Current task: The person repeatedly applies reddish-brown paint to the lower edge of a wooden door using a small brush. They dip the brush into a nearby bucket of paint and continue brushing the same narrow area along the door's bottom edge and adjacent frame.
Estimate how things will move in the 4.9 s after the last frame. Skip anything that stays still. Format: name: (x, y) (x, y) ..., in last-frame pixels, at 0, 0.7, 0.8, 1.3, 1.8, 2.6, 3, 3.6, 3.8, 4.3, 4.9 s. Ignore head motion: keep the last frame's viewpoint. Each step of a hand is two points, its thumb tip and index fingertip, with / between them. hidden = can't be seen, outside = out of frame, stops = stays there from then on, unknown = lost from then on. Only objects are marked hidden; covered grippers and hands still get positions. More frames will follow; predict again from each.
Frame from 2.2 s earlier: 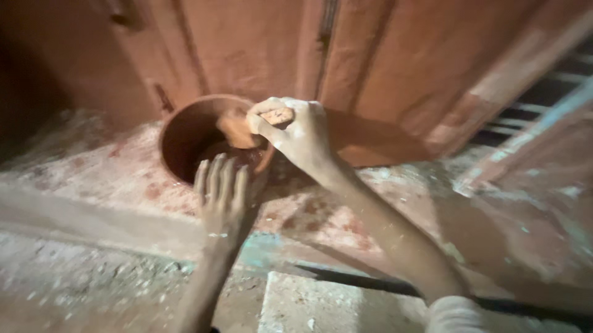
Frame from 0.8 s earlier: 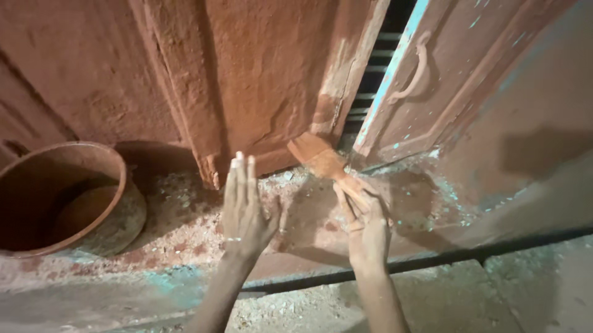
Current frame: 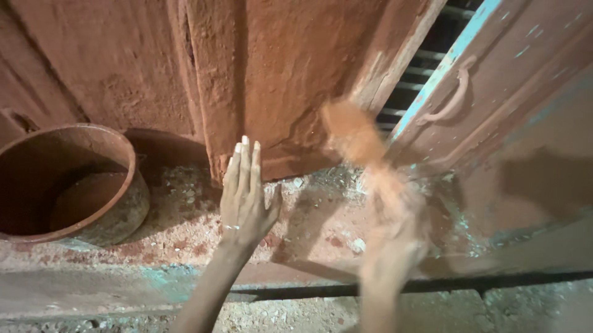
flat paint brush with wooden handle: (372, 163) (362, 76) (346, 140) (364, 183) (257, 220) (277, 216) (365, 200) (274, 207) (284, 131) (276, 227) (264, 206)
left hand: (278, 187)/(254, 144) (255, 184)/(233, 143) (251, 187)/(227, 149) (255, 196)/(230, 163) (228, 208)/(200, 179) (244, 204)/(230, 171) (241, 208)/(226, 174) (237, 195)/(228, 164) (235, 195)/(227, 163) (238, 197)/(228, 164) (238, 197)/(221, 164)
right hand: (409, 205)/(404, 188) (387, 137)/(390, 110) (360, 192)/(373, 171) (365, 205)/(375, 211) (264, 245)/(264, 243) (293, 246)/(295, 243) (356, 222)/(359, 220) (292, 246)/(276, 240) (311, 200)/(295, 193) (291, 256)/(276, 252) (287, 238)/(267, 231)

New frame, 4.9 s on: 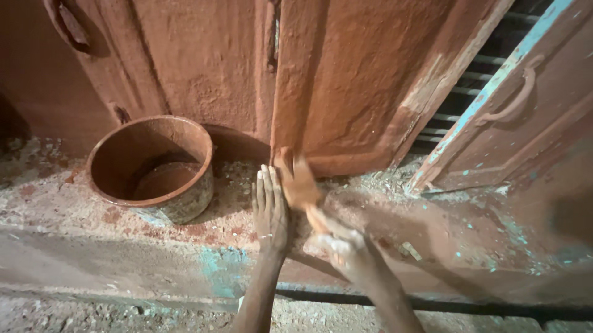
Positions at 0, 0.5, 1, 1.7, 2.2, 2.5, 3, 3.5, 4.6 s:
flat paint brush with wooden handle: (309, 204) (353, 134) (331, 190) (312, 176) (321, 160) (351, 117) (340, 198) (422, 114) (394, 184)
left hand: (284, 195)/(272, 162) (295, 194)/(292, 164) (283, 165)/(282, 127) (262, 145)/(255, 101) (276, 146)/(266, 101) (281, 148)/(287, 98) (292, 167)/(293, 119) (316, 179)/(322, 136) (320, 182)/(325, 143)
right hand: (330, 238)/(311, 229) (369, 189)/(355, 184) (352, 220)/(331, 215) (333, 194)/(316, 199) (336, 189)/(324, 192) (358, 149)/(348, 145) (367, 234)/(350, 226) (425, 176)/(418, 158) (397, 205)/(395, 194)

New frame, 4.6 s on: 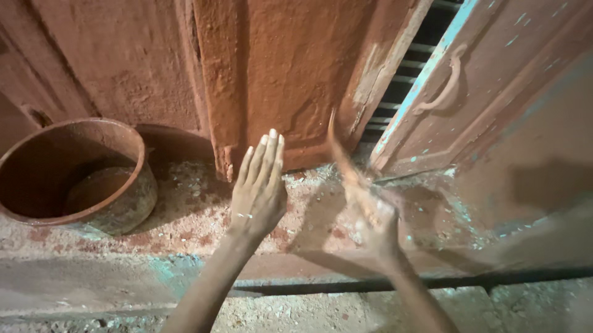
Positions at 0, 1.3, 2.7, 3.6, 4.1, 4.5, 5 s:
flat paint brush with wooden handle: (350, 174) (418, 81) (275, 221) (318, 205) (279, 230) (283, 169) (271, 213)
left hand: (277, 178)/(278, 137) (300, 173)/(302, 131) (244, 198)/(224, 168) (252, 193)/(233, 163) (249, 195)/(235, 163) (257, 193)/(235, 163) (247, 193)/(229, 163)
right hand: (354, 195)/(352, 184) (422, 150)/(417, 137) (292, 243)/(289, 236) (324, 232)/(326, 234) (291, 257)/(282, 251) (309, 213)/(286, 207) (290, 251)/(274, 247)

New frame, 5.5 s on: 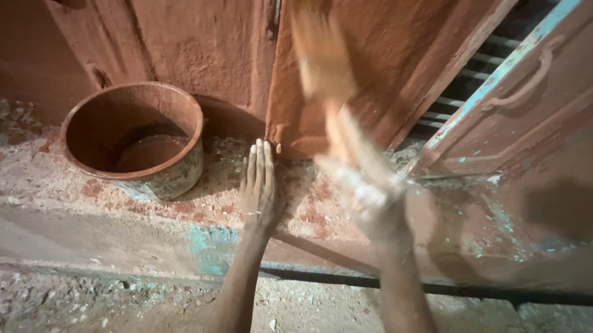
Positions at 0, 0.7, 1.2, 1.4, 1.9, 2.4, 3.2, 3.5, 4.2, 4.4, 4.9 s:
flat paint brush with wooden handle: (333, 100) (368, 195) (401, 197) (336, 203) (307, 183) (299, 213) (338, 147) (326, 182) (357, 195) (402, 196) (375, 192)
left hand: (271, 177)/(264, 144) (273, 177)/(263, 145) (280, 178)/(264, 145) (274, 176)/(262, 144) (278, 174)/(265, 143) (270, 172)/(253, 143) (266, 173)/(237, 141) (270, 172)/(243, 140) (282, 184)/(264, 143) (281, 183)/(262, 143) (273, 180)/(258, 144)
right hand: (332, 164)/(319, 158) (359, 215)/(357, 208) (385, 212)/(386, 210) (334, 218)/(334, 216) (325, 223)/(300, 217) (315, 243)/(302, 228) (369, 167)/(357, 170) (347, 188)/(337, 172) (364, 221)/(372, 221) (389, 214)/(394, 215) (374, 219)/(379, 218)

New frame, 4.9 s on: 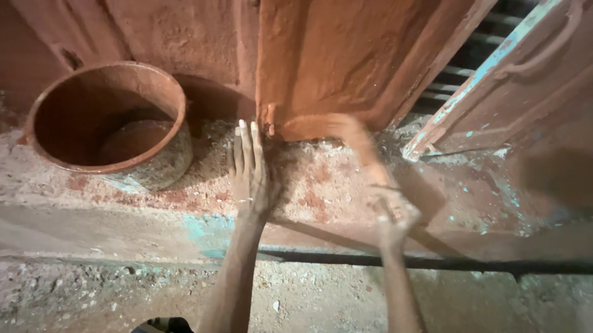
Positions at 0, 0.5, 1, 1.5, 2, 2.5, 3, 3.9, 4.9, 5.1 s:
flat paint brush with wooden handle: (376, 170) (330, 150) (321, 89) outside outside outside outside (345, 81) (247, 121) (161, 127)
left hand: (270, 163)/(252, 126) (274, 155)/(268, 120) (266, 102)/(230, 38) (229, 73)/outside (245, 43)/outside (261, 12)/outside (250, 8)/outside (253, 12)/outside (184, 161)/(112, 138) (178, 164)/(118, 141)
right hand: (376, 198)/(381, 197) (354, 191)/(338, 178) (336, 135)/(326, 129) outside (442, 14)/outside outside outside (366, 91)/(339, 73) (269, 173)/(260, 155) (180, 138)/(168, 130)

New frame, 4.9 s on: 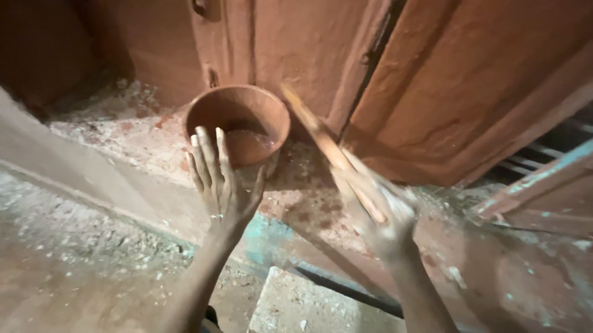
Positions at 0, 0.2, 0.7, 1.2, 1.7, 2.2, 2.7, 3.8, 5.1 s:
flat paint brush with wooden handle: (329, 148) (256, 136) (245, 133) (306, 99) (306, 164) (495, 60) outside (399, 170) outside
left hand: (261, 167)/(219, 136) (254, 168)/(220, 138) (252, 170)/(216, 141) (250, 170)/(213, 139) (245, 171)/(208, 136) (335, 144)/(298, 70) (393, 68)/outside (373, 125)/(366, 32) (315, 99)/(330, 27)
right hand: (334, 196)/(332, 179) (267, 148)/(260, 139) (249, 118)/(241, 125) (336, 95)/(327, 88) (336, 174)/(326, 165) (544, 106)/(545, 74) outside (395, 178)/(389, 168) (536, 15)/(538, 21)

